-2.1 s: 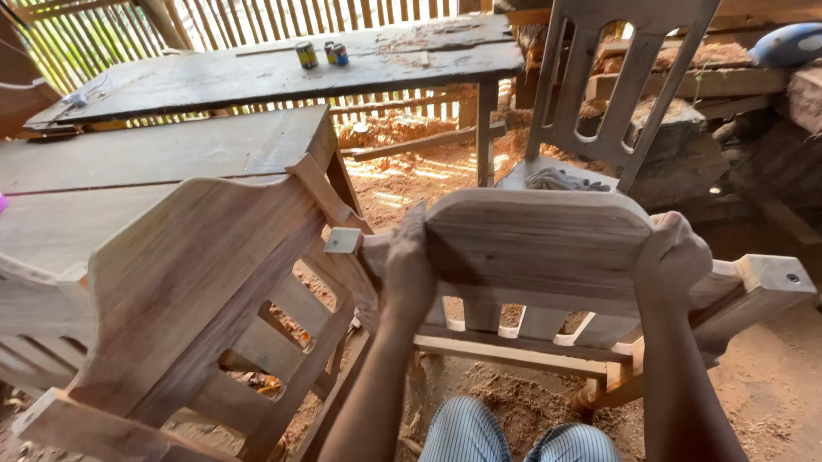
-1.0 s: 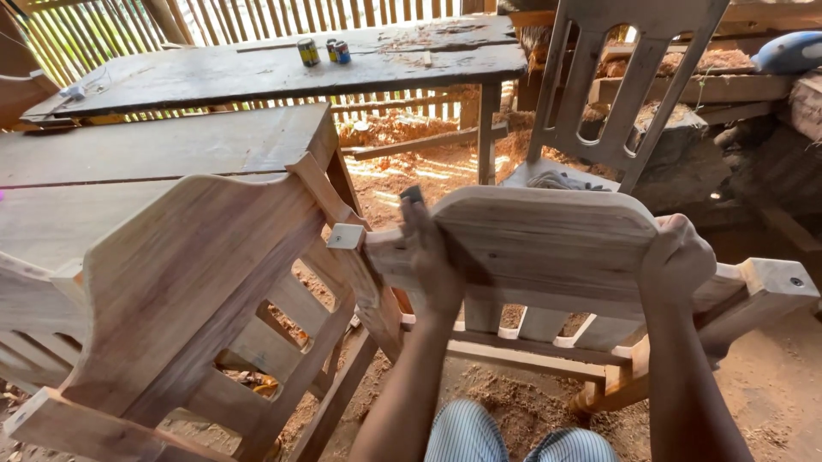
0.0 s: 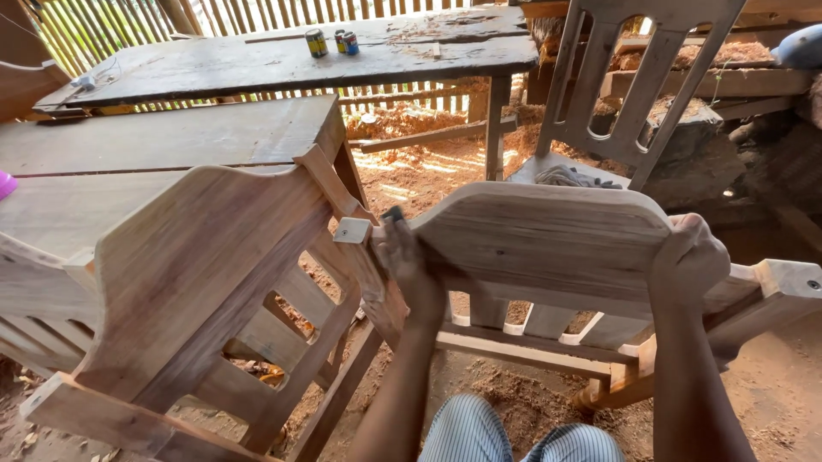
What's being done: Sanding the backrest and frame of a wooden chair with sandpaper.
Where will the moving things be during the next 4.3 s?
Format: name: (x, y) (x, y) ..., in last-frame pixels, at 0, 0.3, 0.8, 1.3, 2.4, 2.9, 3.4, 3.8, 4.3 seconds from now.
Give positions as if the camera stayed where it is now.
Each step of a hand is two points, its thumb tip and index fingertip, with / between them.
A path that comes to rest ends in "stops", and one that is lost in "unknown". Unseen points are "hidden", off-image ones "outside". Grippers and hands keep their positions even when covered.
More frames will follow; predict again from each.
small dark sandpaper piece: (392, 216) (403, 215) (415, 215) (445, 201) (492, 179) (534, 175) (392, 214) (392, 224) (397, 220)
left hand: (414, 251)/(399, 220) (414, 253)/(405, 222) (421, 254)/(422, 225) (471, 236)/(452, 210) (486, 220)/(495, 193) (514, 206)/(546, 189) (427, 242)/(406, 220) (396, 241)/(401, 217) (405, 232)/(402, 211)

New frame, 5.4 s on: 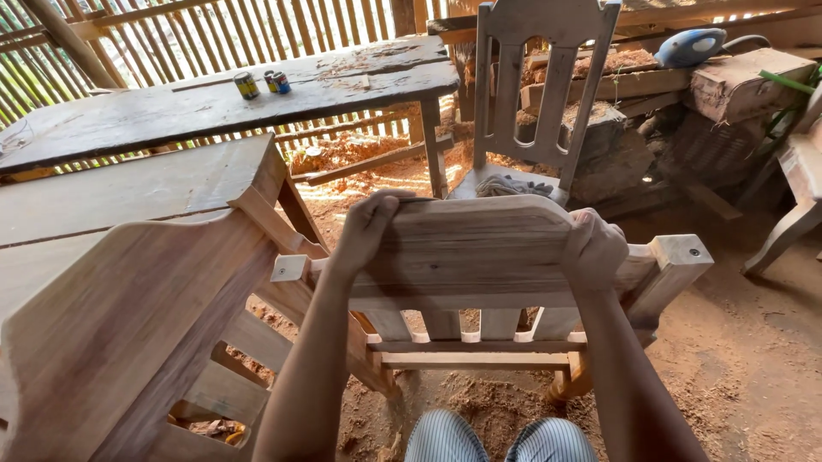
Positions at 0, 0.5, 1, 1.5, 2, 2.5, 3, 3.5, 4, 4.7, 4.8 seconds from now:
small dark sandpaper piece: (411, 200) (352, 239) (348, 238) (345, 239) (339, 242) (332, 245) (386, 228) (450, 208) (529, 184) hidden hidden
left hand: (398, 200)/(414, 198) (353, 234)/(362, 240) (355, 228)/(360, 235) (347, 222)/(359, 231) (544, 198)/(514, 214) (347, 222)/(348, 244) (548, 204)/(515, 222) (474, 193)/(463, 187) (383, 245)/(360, 247) (395, 249)/(361, 254) (395, 249)/(361, 254)
right hand: (587, 211)/(570, 221) (587, 213)/(570, 221) (585, 214)/(565, 222) (584, 216)/(564, 224) (583, 217)/(564, 225) (584, 218)/(565, 226) (576, 222)/(567, 228) (470, 200)/(467, 172) (512, 193)/(516, 198) (523, 189)/(535, 212) (464, 193)/(471, 209)

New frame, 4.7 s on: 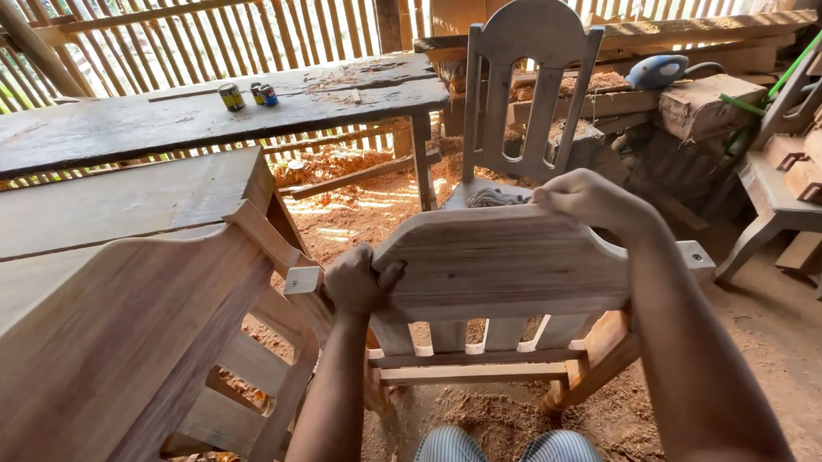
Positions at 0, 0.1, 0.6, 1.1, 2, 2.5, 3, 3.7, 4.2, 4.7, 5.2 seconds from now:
small dark sandpaper piece: hidden hidden hidden hidden hidden (545, 199) (610, 232) (603, 234) (619, 241) (614, 243) (582, 253)
left hand: (406, 261)/(370, 266) (405, 260)/(370, 266) (407, 264)/(373, 264) (407, 265)/(374, 266) (406, 261)/(372, 266) (402, 262)/(372, 261) (402, 261)/(370, 260) (402, 263)/(370, 264) (403, 262)/(370, 266) (400, 257)/(370, 261) (372, 248)/(372, 255)
right hand: (533, 198)/(543, 220) (476, 204)/(481, 219) (535, 201)/(534, 214) (502, 211)/(493, 214) (482, 222)/(464, 220) (552, 195)/(542, 200) (615, 220)/(600, 229) (598, 228)/(583, 227) (617, 230)/(607, 231) (618, 237)/(607, 231) (512, 268)/(560, 235)

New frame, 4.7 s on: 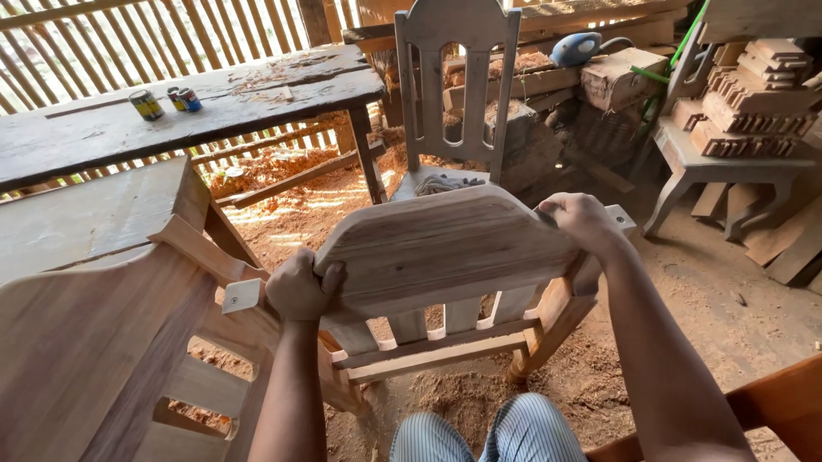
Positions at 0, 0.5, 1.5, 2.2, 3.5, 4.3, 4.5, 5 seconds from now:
small dark sandpaper piece: (546, 217) (513, 229) (523, 204) (479, 204) (522, 233) (375, 224) (474, 210) (373, 267)
unfinished wooden chair backrest frame: (430, 255) (425, 253) (420, 245) (426, 244) (425, 239) (433, 236) (428, 239) (435, 238)
left hand: (341, 255)/(312, 264) (309, 250)/(313, 258) (304, 242)/(313, 252) (307, 242)/(314, 251) (314, 238)/(313, 246) stops
right hand: (548, 210)/(538, 206) (451, 253)/(492, 215) (461, 216)/(508, 183) (413, 234)/(448, 191) (460, 235)/(497, 213) (330, 280)/(330, 235) (416, 239)/(431, 211) (351, 306)/(342, 272)

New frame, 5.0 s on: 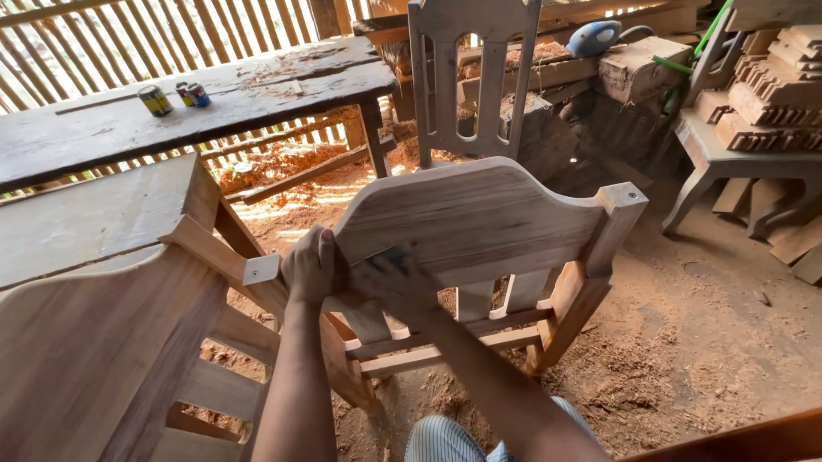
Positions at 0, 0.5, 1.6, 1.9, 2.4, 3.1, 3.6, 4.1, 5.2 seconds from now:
small dark sandpaper piece: (389, 261) (400, 267) (472, 257) (495, 254) (488, 255) (535, 232) (470, 251) (488, 237) (406, 221)
unfinished wooden chair backrest frame: (452, 231) (445, 231) (437, 236) (438, 236) (441, 241) (441, 241) (441, 242) (443, 245) (444, 235)
left hand: (325, 229)/(328, 238) (317, 233)/(321, 240) (315, 236)/(324, 242) (317, 240)/(325, 244) (318, 242)/(327, 243) (318, 245)/(327, 246) (317, 246)/(327, 247) (317, 248)/(325, 249) (319, 240)/(326, 244)
right hand: (367, 300)/(358, 266) (360, 314)/(362, 279) (543, 210)/(582, 211) (457, 258)/(499, 240) (447, 255)/(490, 240) (436, 252)/(479, 228) (414, 271)/(448, 239) (423, 257)/(461, 225) (361, 274)/(367, 230)

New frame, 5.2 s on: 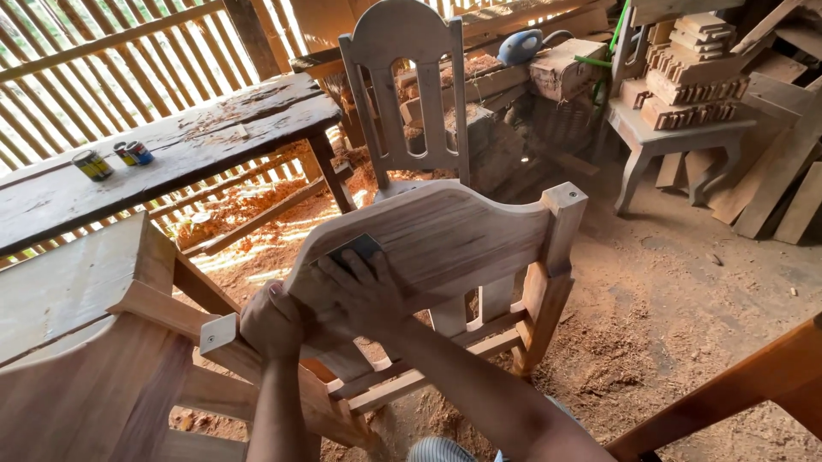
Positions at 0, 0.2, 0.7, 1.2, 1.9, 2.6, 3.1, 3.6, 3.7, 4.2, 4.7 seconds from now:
small dark sandpaper piece: (358, 253) (479, 214) (476, 204) (473, 205) (468, 193) (474, 206) (470, 203) (481, 186) (555, 157) (481, 185) (490, 131)
right hand: (320, 314)/(320, 269) (422, 238)/(456, 202) (422, 225)/(461, 192) (414, 228)/(457, 192) (452, 222)/(476, 188) (465, 230)/(479, 197) (479, 212)/(473, 196) (488, 207)/(487, 193) (525, 178)/(529, 151) (490, 194)/(486, 176) (468, 164)/(484, 127)

